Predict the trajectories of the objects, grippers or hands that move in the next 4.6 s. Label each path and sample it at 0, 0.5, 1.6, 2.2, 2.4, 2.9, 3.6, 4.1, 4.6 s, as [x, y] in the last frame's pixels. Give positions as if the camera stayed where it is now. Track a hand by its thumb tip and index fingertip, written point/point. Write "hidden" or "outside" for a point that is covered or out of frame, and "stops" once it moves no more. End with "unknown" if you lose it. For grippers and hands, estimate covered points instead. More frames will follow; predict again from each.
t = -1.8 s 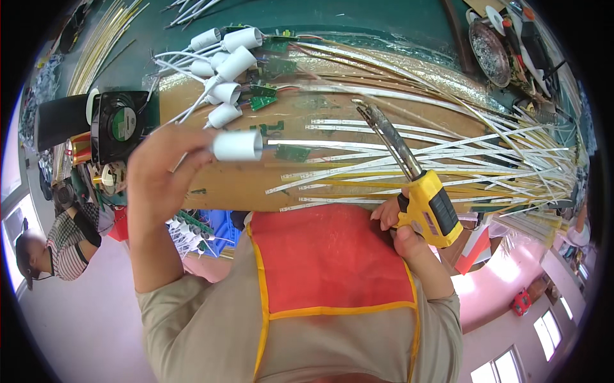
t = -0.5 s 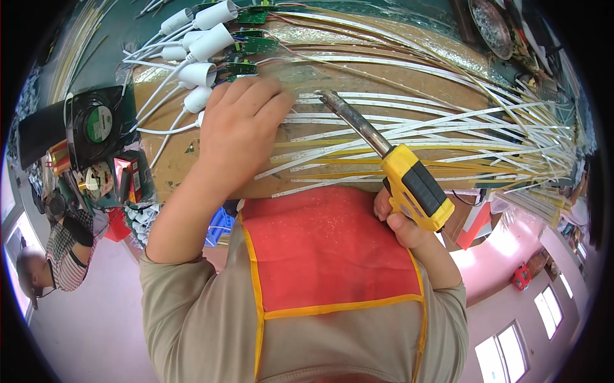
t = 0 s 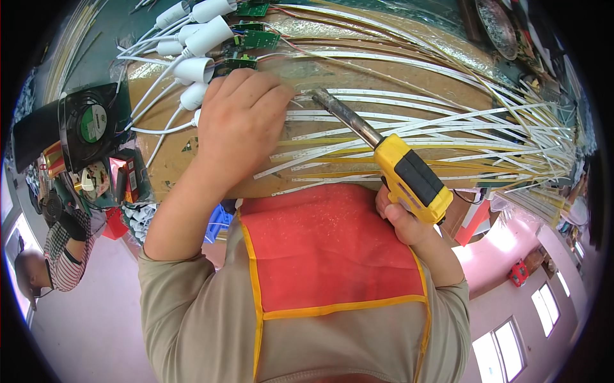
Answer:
left hand: [279, 102]/[290, 91] [279, 104]/[287, 93] [278, 103]/[288, 91] [281, 101]/[286, 93] [280, 95]/[288, 90] [286, 93]/[291, 90] stops
right hand: [381, 212]/[383, 183] [380, 206]/[382, 178] [384, 208]/[384, 176] [383, 205]/[383, 176] [383, 204]/[383, 176] [382, 203]/[383, 169] [380, 204]/[380, 174] [384, 207]/[384, 170] [385, 208]/[385, 175]

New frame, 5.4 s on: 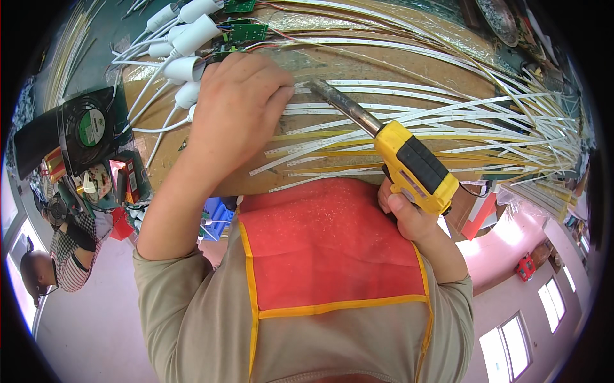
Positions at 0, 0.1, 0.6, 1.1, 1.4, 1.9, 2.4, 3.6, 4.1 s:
yellow soldering gun: [398, 145] [398, 144] [398, 146] [396, 144] [403, 147] [403, 147] [403, 146] [419, 154] [423, 163]
white lamp socket with cord and circuit board: [192, 113] [192, 113] [193, 113] [193, 114] [193, 114] [193, 114] [193, 114] hidden [199, 80]
left hand: [282, 90]/[284, 85] [283, 89]/[284, 85] [283, 87]/[284, 85] [283, 87]/[285, 85] [284, 87]/[285, 85] [283, 87]/[282, 84] [283, 87]/[284, 84] [231, 72]/[231, 58] [269, 130]/[269, 119]
right hand: [384, 199]/[385, 172] [384, 199]/[385, 171] [383, 200]/[384, 171] [384, 200]/[383, 172] [388, 204]/[385, 162] [385, 205]/[383, 167] [384, 206]/[383, 170] [401, 209]/[391, 152] [397, 212]/[396, 189]

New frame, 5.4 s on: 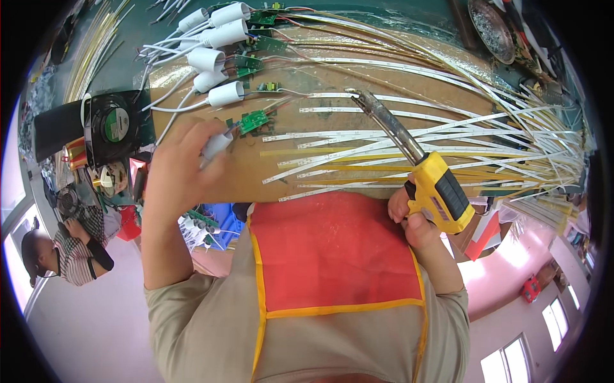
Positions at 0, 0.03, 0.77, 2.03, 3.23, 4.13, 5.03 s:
yellow soldering gun: [433, 173] [433, 173] [417, 179] [392, 165] stops
white lamp socket with cord and circuit board: [218, 145] [218, 145] [199, 170] [212, 147] stops
left hand: [217, 150]/[217, 122] [220, 152]/[218, 125] [270, 120]/[270, 109] [284, 119]/[292, 112] [285, 118]/[293, 112] [288, 118]/[292, 111] [288, 113]/[291, 107]
right hand: [413, 223]/[407, 171] [413, 222]/[407, 174] [396, 223]/[393, 206] [378, 215]/[381, 186] [382, 227]/[383, 203] [377, 220]/[381, 191] [377, 218]/[383, 188]

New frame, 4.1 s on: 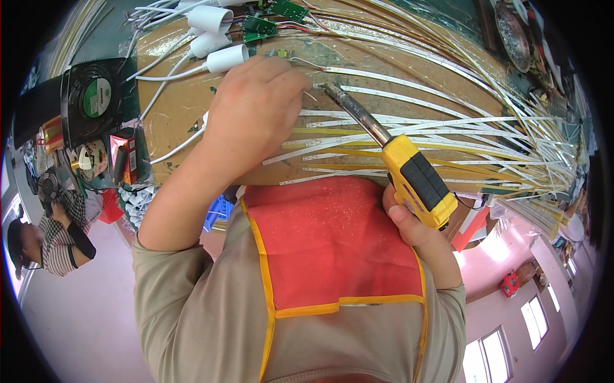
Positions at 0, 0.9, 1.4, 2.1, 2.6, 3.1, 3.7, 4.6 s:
right hand: [382, 210]/[387, 179] [384, 208]/[389, 177] [383, 208]/[389, 172] [390, 211]/[393, 197] [391, 209]/[395, 204] [388, 213]/[392, 169] [389, 210]/[393, 170] [389, 210]/[391, 182]

